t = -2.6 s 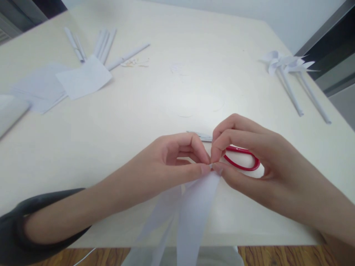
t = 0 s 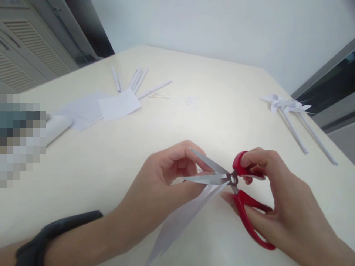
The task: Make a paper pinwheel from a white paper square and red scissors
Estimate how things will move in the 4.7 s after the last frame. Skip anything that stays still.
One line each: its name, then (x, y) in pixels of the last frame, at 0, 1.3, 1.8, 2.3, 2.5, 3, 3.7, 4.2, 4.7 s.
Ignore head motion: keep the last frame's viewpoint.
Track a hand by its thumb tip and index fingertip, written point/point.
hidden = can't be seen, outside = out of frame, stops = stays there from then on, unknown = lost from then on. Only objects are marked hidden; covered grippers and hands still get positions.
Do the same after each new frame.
white paper square with diagonal slits: (183, 216) (192, 218) (188, 220) (211, 234) (211, 228) (211, 226) (208, 231) (194, 229) (200, 231)
red-handled scissors: (236, 181) (238, 183) (239, 165) (233, 165) (230, 166) (229, 170) stops
left hand: (209, 180)/(213, 178) (218, 179)/(215, 183) (216, 178)/(213, 183) (216, 180)/(213, 179) (218, 183)/(214, 184) (216, 185)/(217, 180) (218, 184)/(216, 166) (213, 179)/(212, 163) (212, 180)/(214, 166)
right hand: (231, 192)/(238, 173) (235, 188)/(243, 177) (237, 177)/(246, 167) (239, 174)/(237, 166) (238, 175)/(235, 166) (242, 173)/(234, 170) (222, 188)/(218, 183) (220, 192)/(218, 189) (222, 187)/(219, 189)

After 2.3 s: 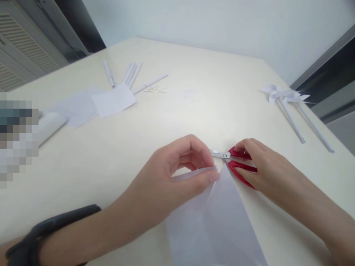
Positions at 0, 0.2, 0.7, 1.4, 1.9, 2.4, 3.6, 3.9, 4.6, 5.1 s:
white paper square with diagonal slits: (211, 220) (211, 215) (210, 214) (208, 219) (195, 218) (200, 220) (209, 186) (213, 199) (218, 222) (223, 223)
left hand: (215, 170)/(212, 169) (217, 173)/(213, 174) (215, 176)/(216, 171) (217, 174)/(214, 157) (211, 170)/(210, 154) (210, 171)/(212, 158) (201, 152)/(209, 164) (209, 160)/(213, 170) (220, 187)/(221, 207) (218, 182)/(220, 205)
right hand: (238, 165)/(236, 158) (236, 166)/(234, 157) (240, 163)/(233, 160) (220, 178)/(217, 173) (219, 182)/(217, 179) (221, 177)/(218, 180) (239, 166)/(241, 171) (233, 178)/(234, 182) (223, 184)/(223, 185) (228, 182)/(226, 184)

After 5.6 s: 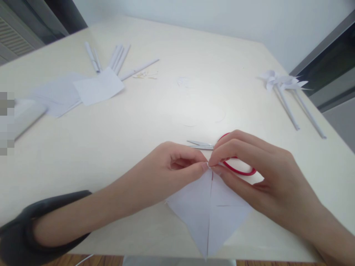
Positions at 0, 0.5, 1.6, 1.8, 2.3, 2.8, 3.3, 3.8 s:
white paper square with diagonal slits: (210, 205) (217, 201) (220, 202) (220, 198) (214, 208) (209, 208) (212, 203) (212, 199)
left hand: (210, 166)/(212, 183) (208, 168)/(212, 185) (206, 170)/(212, 184) (207, 169)/(212, 185) (208, 172)/(198, 190) (207, 174)/(195, 191) (204, 171)/(204, 186) (205, 166)/(209, 170)
right hand: (221, 168)/(213, 172) (222, 167)/(214, 169) (221, 165)/(211, 171) (218, 165)/(214, 166) (214, 169)/(216, 174) (217, 166)/(217, 175) stops

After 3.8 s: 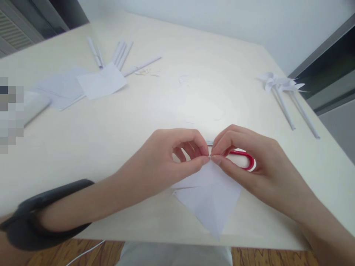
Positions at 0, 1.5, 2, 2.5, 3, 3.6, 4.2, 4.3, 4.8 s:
white paper square with diagonal slits: (211, 188) (215, 219) (212, 222) (214, 217) (212, 204) (205, 215) (191, 214) (190, 213) (201, 213)
left hand: (204, 158)/(208, 162) (220, 169)/(212, 171) (219, 172)/(215, 174) (217, 176)/(213, 179) (210, 167)/(214, 172) (214, 169)/(212, 174) (211, 161)/(215, 166) (209, 159)/(213, 164) (211, 161)/(215, 164)
right hand: (218, 159)/(218, 163) (221, 169)/(224, 171) (221, 171)/(224, 169) (220, 172)/(223, 172) (219, 168)/(219, 168) (221, 174)/(218, 173) (225, 169)/(218, 170) (225, 169)/(219, 168) (222, 169)/(220, 164)

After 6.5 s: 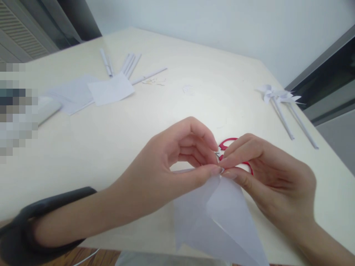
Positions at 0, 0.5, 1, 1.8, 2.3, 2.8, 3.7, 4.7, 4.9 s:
white paper square with diagonal slits: (214, 216) (214, 206) (219, 213) (222, 217) (225, 219) (227, 217) (222, 220) (229, 230) (227, 217)
left hand: (220, 167)/(219, 153) (206, 174)/(222, 177) (211, 177)/(229, 184) (212, 179)/(230, 185) (211, 185)/(230, 188) (206, 183)/(222, 186) (219, 191)/(246, 208) (224, 179)/(229, 177) (220, 173)/(227, 172)
right hand: (225, 171)/(223, 169) (223, 176)/(226, 178) (222, 182)/(224, 181) (222, 192)/(230, 188) (222, 193)/(228, 187) (220, 185)/(224, 186) (228, 193)/(230, 186) (230, 177)/(228, 175) (229, 172)/(225, 170)

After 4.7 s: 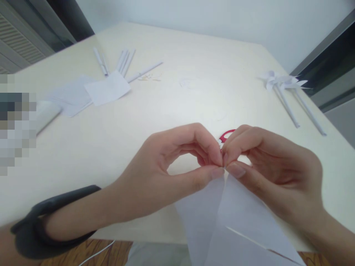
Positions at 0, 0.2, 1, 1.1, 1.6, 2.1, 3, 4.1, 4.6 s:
white paper square with diagonal slits: (225, 220) (224, 208) (206, 204) (205, 200) (202, 189) (215, 164) (208, 167) (209, 172) (223, 179)
left hand: (221, 171)/(225, 168) (217, 165)/(224, 164) (214, 154)/(221, 158) (212, 156)/(218, 159) (206, 149)/(212, 151) (228, 131)/(230, 134) (214, 134)/(216, 136) (213, 138)/(215, 141) (228, 135)/(224, 136)
right hand: (227, 169)/(224, 166) (226, 164)/(222, 162) (222, 164)/(222, 163) (221, 165)/(220, 164) (222, 154)/(219, 157) (235, 131)/(231, 136) (216, 138)/(217, 140) (221, 141)/(218, 148) (233, 140)/(230, 149)

